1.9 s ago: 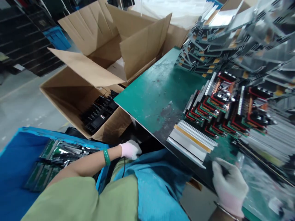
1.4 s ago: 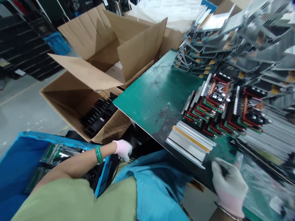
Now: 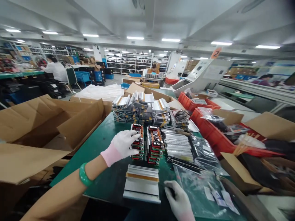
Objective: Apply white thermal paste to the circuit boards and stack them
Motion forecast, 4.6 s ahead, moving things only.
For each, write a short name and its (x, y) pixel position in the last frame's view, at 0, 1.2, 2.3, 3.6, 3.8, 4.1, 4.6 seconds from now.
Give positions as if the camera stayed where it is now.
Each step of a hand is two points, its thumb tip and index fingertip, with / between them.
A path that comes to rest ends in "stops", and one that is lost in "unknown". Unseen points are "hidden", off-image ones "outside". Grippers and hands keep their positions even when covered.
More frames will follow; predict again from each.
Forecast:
aluminum housing with amber tape: (142, 183) (142, 183) (142, 183) (145, 177) (144, 179) stops
red and green circuit board: (137, 134) (138, 187) hidden (143, 185) (142, 186) stops
silver metal strip: hidden hidden (198, 145) (172, 196) (167, 203) (162, 206) (158, 209)
left hand: (136, 149)/(139, 135) (115, 183)/(128, 186) unknown
right hand: (167, 186)/(163, 188) (179, 142)/(177, 140) (193, 155)/(198, 146) (170, 199)/(168, 193) (163, 201)/(163, 202) (166, 203)/(162, 204) (166, 205)/(161, 206)

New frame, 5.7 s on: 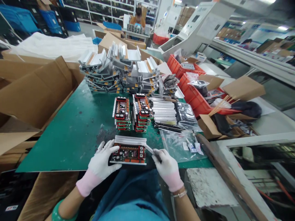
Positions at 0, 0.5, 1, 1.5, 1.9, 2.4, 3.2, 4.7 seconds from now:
silver metal strip: (152, 152) (151, 147) (152, 145) hidden hidden hidden hidden hidden
thin wooden stick: hidden hidden hidden hidden hidden (164, 155) (172, 153) (175, 145)
left hand: (117, 162)/(118, 148) (117, 162)/(118, 148) (115, 160)/(116, 147) (114, 158)/(115, 146) (112, 157)/(114, 145) (115, 159)/(115, 146) stops
right hand: (154, 155)/(152, 151) (150, 146)/(148, 147) (161, 142)/(163, 136) (161, 127)/(159, 127) (162, 124)/(162, 125) (155, 145)/(150, 144) (150, 144)/(147, 146) (152, 140)/(150, 138)

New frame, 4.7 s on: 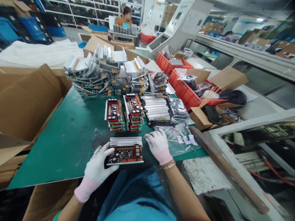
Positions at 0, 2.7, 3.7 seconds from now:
aluminum housing with amber tape: (126, 149) (113, 171) (128, 154)
red and green circuit board: (125, 154) (112, 177) hidden
thin wooden stick: (171, 141) (165, 137) (165, 137)
black cover with label: hidden outside (127, 153)
left hand: (112, 163)/(112, 150) outside (118, 165)/(115, 144)

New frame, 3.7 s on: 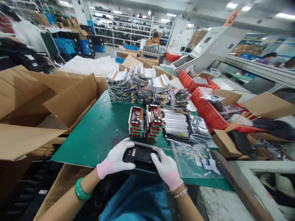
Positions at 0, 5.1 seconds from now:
left hand: (133, 165)/(133, 145) (131, 76)/(129, 82)

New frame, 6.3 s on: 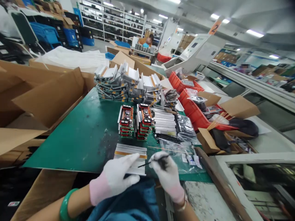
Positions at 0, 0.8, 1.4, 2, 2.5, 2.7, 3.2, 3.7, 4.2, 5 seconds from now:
aluminum housing with amber tape: (131, 159) (126, 160) (125, 158) (124, 158) (128, 157) (133, 155) (137, 154) (138, 155) (138, 156) (145, 157)
thin black strip: (153, 161) (141, 160) (140, 162) (130, 157) (137, 166) (155, 170) (157, 173) (136, 169) (137, 168) hidden
left hand: (136, 174)/(139, 157) (129, 176)/(130, 174) (129, 175)/(131, 174) (129, 175)/(131, 174) (129, 173)/(132, 172) (130, 172)/(132, 172) (131, 172)/(133, 171) (124, 173)/(128, 169) (132, 170)/(133, 170) (145, 125)/(149, 118)
right hand: (152, 158)/(154, 157) (153, 168)/(144, 163) (153, 171)/(142, 165) (142, 163)/(137, 160) (152, 169)/(145, 169) (170, 174)/(163, 173) (170, 175)/(164, 176) (154, 171)/(148, 168) (144, 170)/(146, 167) (161, 137)/(160, 137)

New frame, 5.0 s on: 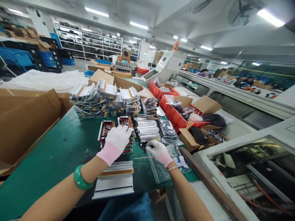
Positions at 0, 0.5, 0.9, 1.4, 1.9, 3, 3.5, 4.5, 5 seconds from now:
aluminum housing with amber tape: (115, 179) (115, 179) (115, 179) (115, 179) (115, 179) (108, 176) (104, 178) (105, 176) (110, 176)
red and green circuit board: (126, 125) (125, 138) (114, 188) (115, 185) stops
silver metal strip: hidden hidden hidden (153, 129) (148, 164) (132, 175) (132, 174) (128, 170) (131, 173)
left hand: (127, 138)/(130, 130) (110, 150)/(118, 149) (86, 187)/(99, 187) (92, 185)/(106, 185) (92, 181)/(106, 180) (101, 201)/(104, 166) (102, 204)/(105, 170) (102, 199)/(103, 185) (102, 197)/(104, 184)
right hand: (147, 147)/(146, 147) (148, 130)/(146, 124) (148, 131)/(148, 129) (151, 128)/(150, 128) (154, 168)/(149, 163) (129, 178)/(137, 156) (128, 177)/(136, 158) (127, 181)/(129, 171) (128, 183)/(129, 173)

